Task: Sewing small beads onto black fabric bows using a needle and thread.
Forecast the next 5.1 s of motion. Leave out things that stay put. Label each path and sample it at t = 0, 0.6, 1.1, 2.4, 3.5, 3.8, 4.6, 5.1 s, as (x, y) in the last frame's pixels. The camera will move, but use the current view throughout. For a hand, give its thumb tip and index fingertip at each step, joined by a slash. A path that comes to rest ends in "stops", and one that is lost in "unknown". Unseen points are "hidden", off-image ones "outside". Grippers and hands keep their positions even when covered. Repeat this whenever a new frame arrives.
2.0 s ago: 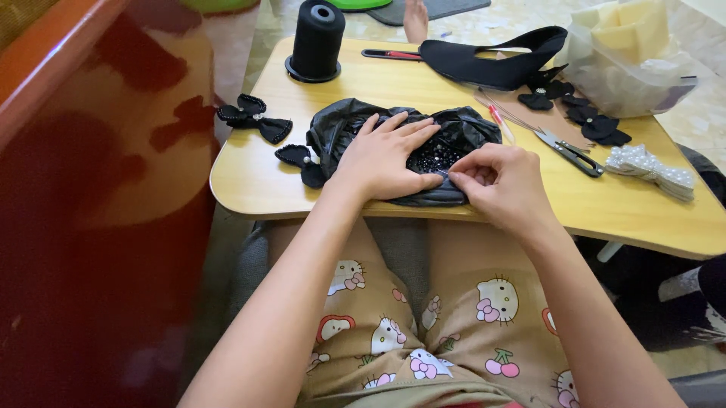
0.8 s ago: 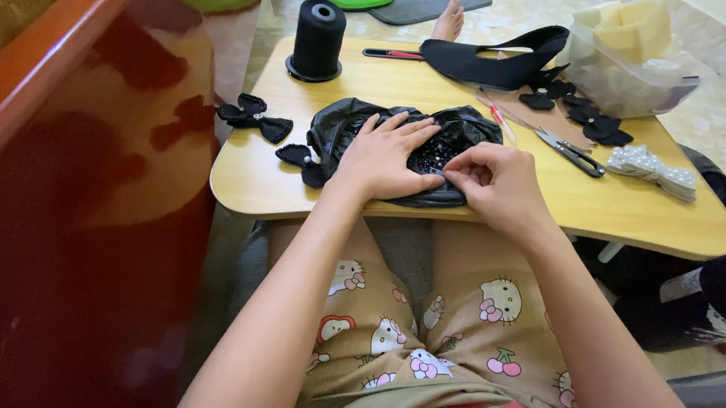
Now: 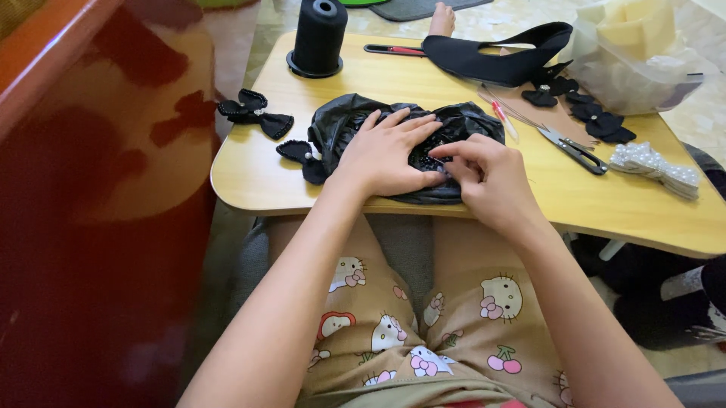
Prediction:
sewing needle with thread: (438, 161) (435, 168) (434, 166) (438, 170) (430, 167) (430, 168) (439, 153) (480, 129)
left hand: (444, 179)/(439, 127) (441, 179)/(439, 127) (444, 180)/(438, 126) (445, 180)/(439, 126) (446, 182)/(439, 128) (446, 182)/(438, 127) (443, 176)/(438, 117) (435, 104)/(426, 124)
right hand: (449, 164)/(438, 154) (449, 173)/(443, 167) (447, 171)/(441, 165) (452, 174)/(447, 168) (440, 168)/(438, 169) (441, 169)/(439, 170) (451, 159)/(448, 148) (490, 137)/(488, 129)

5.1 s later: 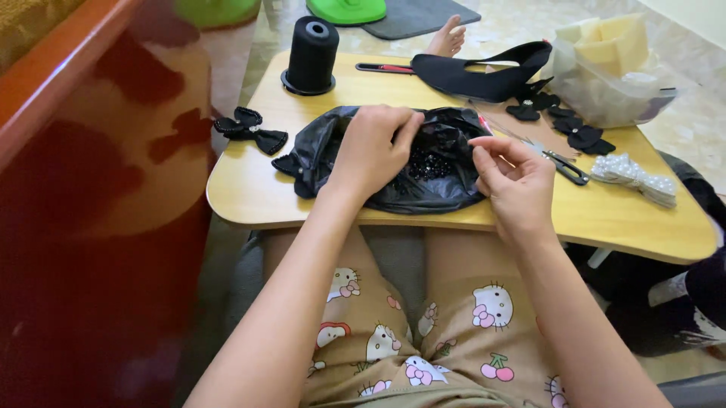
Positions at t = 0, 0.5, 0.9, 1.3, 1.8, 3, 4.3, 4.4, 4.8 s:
black plastic bag of beads: (397, 160) (387, 152) (387, 152) (387, 152) (387, 152) (387, 152) (387, 152) (387, 152) (390, 136)
sewing needle with thread: (466, 142) (464, 143) (465, 144) (451, 152) (444, 154) hidden (453, 155) hidden hidden
left hand: (422, 119)/(414, 137) (460, 130)/(429, 158) (464, 144)/(447, 164) (449, 145)/(435, 166) (441, 134)/(433, 154) (465, 159)/(449, 165) (455, 161)/(457, 177) (458, 160)/(462, 176) (414, 153)/(405, 163)
right hand: (476, 149)/(474, 141) (471, 150)/(470, 143) (466, 152)/(468, 147) (454, 160)/(455, 151) (453, 162)/(453, 154) (454, 167)/(456, 168) (466, 155)/(458, 159) (497, 143)/(480, 146) (523, 130)/(509, 135)

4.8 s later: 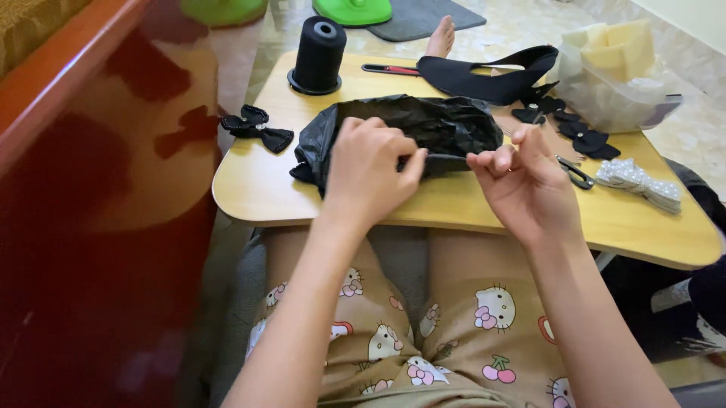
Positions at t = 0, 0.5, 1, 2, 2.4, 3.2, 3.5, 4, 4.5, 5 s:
black fabric bow with pearl: (303, 173) (303, 173) (303, 173) (303, 173) (303, 173) hidden hidden (417, 218) (427, 203) (434, 200)
left hand: (422, 156)/(412, 166) (433, 173)/(429, 181) (433, 149)/(435, 160) (386, 170)/(385, 174) (393, 164)/(395, 170) (429, 191)/(431, 212) (434, 187)/(429, 200) (437, 181)/(432, 192) (434, 179)/(437, 174) (438, 173)/(441, 164)
right hand: (531, 135)/(516, 140) (469, 140)/(460, 152) (493, 120)/(483, 127) (440, 159)/(437, 177) (441, 147)/(438, 163) (513, 126)/(510, 129) (435, 141)/(420, 130) (422, 153)/(442, 197) (454, 169)/(453, 168) (451, 173)/(450, 162)

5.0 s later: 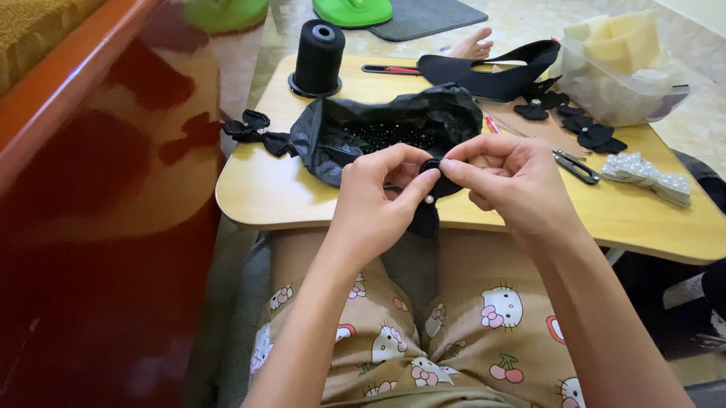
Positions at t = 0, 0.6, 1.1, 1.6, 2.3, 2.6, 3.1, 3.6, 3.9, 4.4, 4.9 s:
black fabric bow with pearl: (429, 198) (430, 204) (411, 205) (336, 191) (351, 187) (386, 189) (400, 194) stops
sewing needle with thread: (439, 163) (439, 167) (448, 167) (515, 153) (444, 157) (405, 160) stops
left hand: (432, 172)/(436, 162) (435, 170)/(439, 166) (411, 176)/(417, 173) (331, 159)/(337, 160) (345, 156)/(351, 159) (384, 161)/(388, 165) (396, 160)/(398, 158) stops
right hand: (445, 171)/(445, 160) (450, 174)/(454, 161) (457, 173)/(458, 164) (520, 152)/(524, 159) (577, 110)/(561, 128) (420, 165)/(410, 167) (415, 175)/(405, 167) stops

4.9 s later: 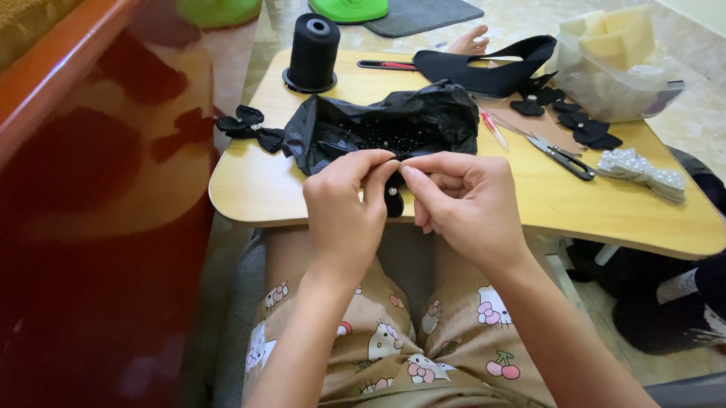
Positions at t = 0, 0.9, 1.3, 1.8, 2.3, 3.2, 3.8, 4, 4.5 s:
black fabric bow with pearl: (392, 192) (418, 197) (446, 204) (367, 196) (401, 232) (400, 199) (405, 194) (404, 195) (404, 201)
sewing needle with thread: (399, 162) (415, 151) hidden hidden hidden (422, 175) (422, 173) (420, 174) (423, 181)
left hand: (391, 158)/(395, 158) (421, 167)/(426, 167) (444, 192)/(435, 200) (371, 172)/(373, 172) (418, 203)/(422, 208) (408, 184)/(412, 172) (413, 177)/(413, 166) (411, 177)/(411, 167) (409, 185)/(412, 175)
right hand: (411, 174)/(399, 166) (424, 147)/(447, 139) (520, 110)/(506, 113) (644, 97)/(646, 103) (424, 192)/(430, 215) (428, 174)/(428, 186) (429, 172)/(428, 187) (428, 174)/(427, 189) (433, 170)/(429, 184)

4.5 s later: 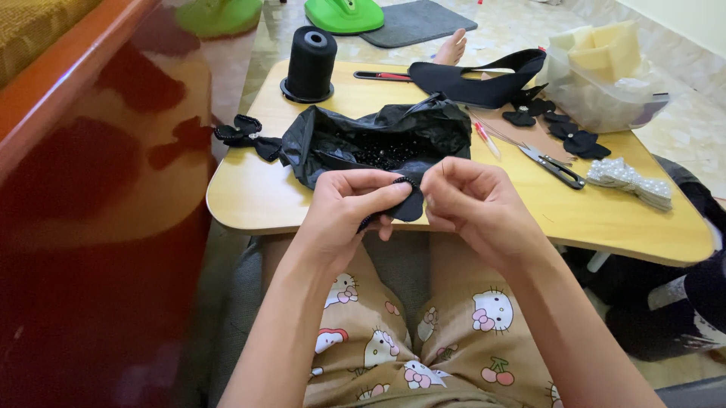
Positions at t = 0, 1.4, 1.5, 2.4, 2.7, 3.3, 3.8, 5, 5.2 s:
black fabric bow with pearl: (399, 205) (400, 217) (400, 217) (398, 217) (398, 218) (398, 218) (396, 215) (323, 207) (315, 207)
sewing needle with thread: (417, 186) (412, 192) (412, 191) (412, 191) (410, 193) (410, 192) (406, 187) (579, 110) (540, 124)
left hand: (405, 190)/(407, 180) (408, 203)/(412, 193) (407, 201)/(412, 191) (407, 201)/(412, 193) (408, 202)/(411, 194) (410, 204)/(411, 194) (404, 201)/(405, 194) (325, 196)/(328, 200) (329, 189)/(330, 184)
right hand: (428, 176)/(424, 189) (417, 185)/(416, 187) (417, 187)/(415, 187) (418, 185)/(417, 184) (416, 187)/(416, 187) (416, 188)/(416, 189) (411, 187)/(404, 173) (569, 121)/(569, 121) (555, 128)/(548, 131)

